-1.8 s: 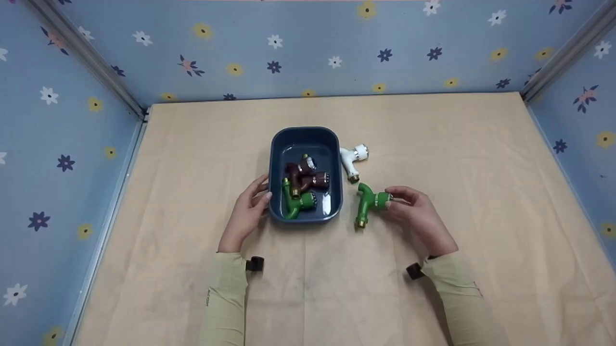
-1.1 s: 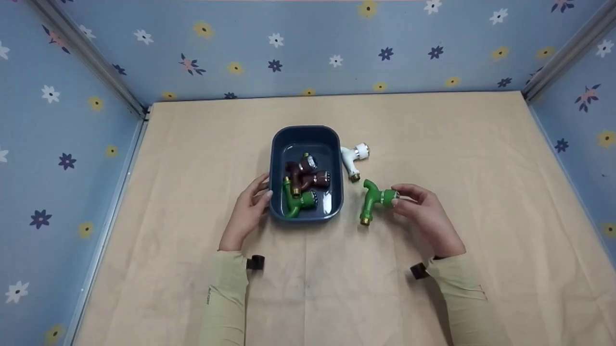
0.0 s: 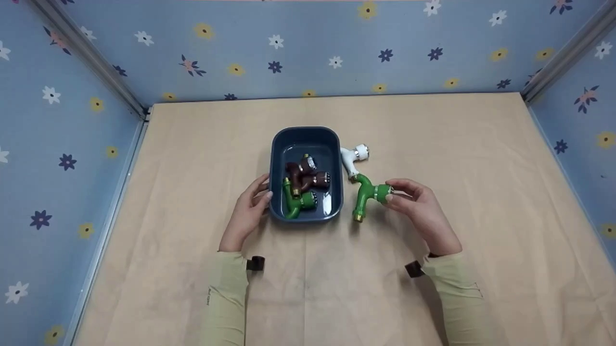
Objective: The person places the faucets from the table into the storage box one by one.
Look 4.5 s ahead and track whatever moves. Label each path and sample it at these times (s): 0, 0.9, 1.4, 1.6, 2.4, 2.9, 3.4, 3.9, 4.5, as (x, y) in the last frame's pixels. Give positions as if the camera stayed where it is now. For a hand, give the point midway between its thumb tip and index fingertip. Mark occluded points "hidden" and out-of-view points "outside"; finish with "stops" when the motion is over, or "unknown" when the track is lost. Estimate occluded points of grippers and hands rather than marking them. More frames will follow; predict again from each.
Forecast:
green faucet: (368, 192) (346, 190) (333, 189) (329, 187) (313, 184) (305, 184) (300, 186) (296, 187) (291, 188)
right hand: (378, 187) (357, 186) (343, 183) (340, 182) (323, 179) (314, 179) (307, 182) (302, 183) (297, 183)

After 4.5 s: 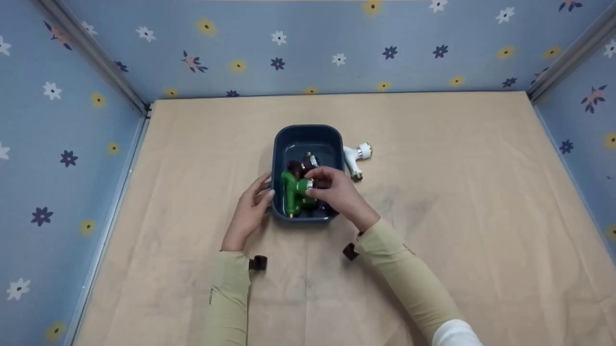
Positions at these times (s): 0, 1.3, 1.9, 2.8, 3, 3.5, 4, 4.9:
right hand: (299, 181) (301, 166) (310, 163) (335, 164) (346, 164) (367, 167) (379, 174) (384, 164)

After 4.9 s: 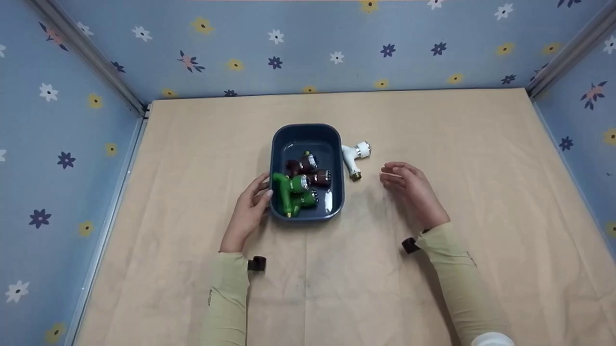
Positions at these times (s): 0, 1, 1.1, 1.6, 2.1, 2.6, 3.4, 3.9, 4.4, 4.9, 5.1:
right hand: (383, 163) (377, 149) (375, 149) (369, 144) (365, 141) (362, 141) (362, 142) (362, 145) (356, 151) (360, 156) (363, 159)

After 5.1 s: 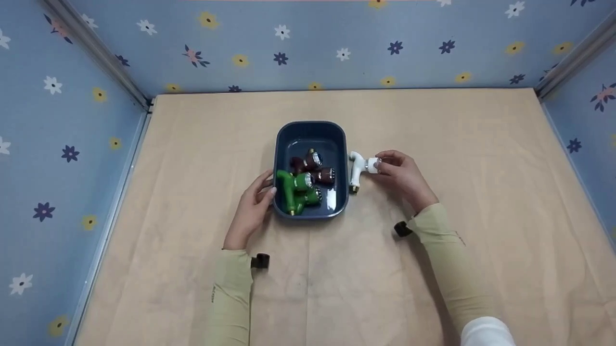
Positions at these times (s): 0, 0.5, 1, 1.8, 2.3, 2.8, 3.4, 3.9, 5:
white faucet: (361, 164) (370, 170) (376, 169) (367, 161) (350, 154) (335, 146) (320, 141) (313, 144) (302, 147)
right hand: (368, 157) (379, 164) (387, 165) (379, 154) (361, 148) (345, 140) (329, 135) (320, 137) (310, 139)

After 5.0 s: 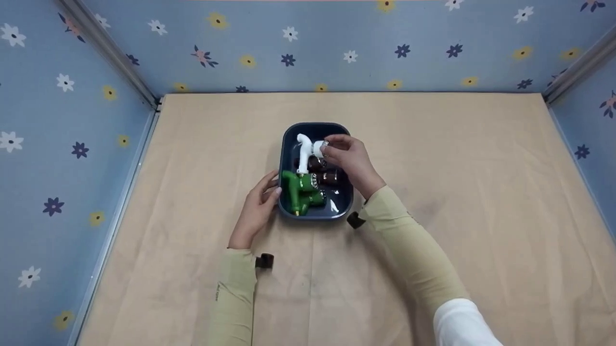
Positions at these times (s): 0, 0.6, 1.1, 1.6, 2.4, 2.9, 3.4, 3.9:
right hand: (316, 141) (310, 135) (306, 135) (304, 137) (310, 134) (320, 131) (333, 139) (358, 157)

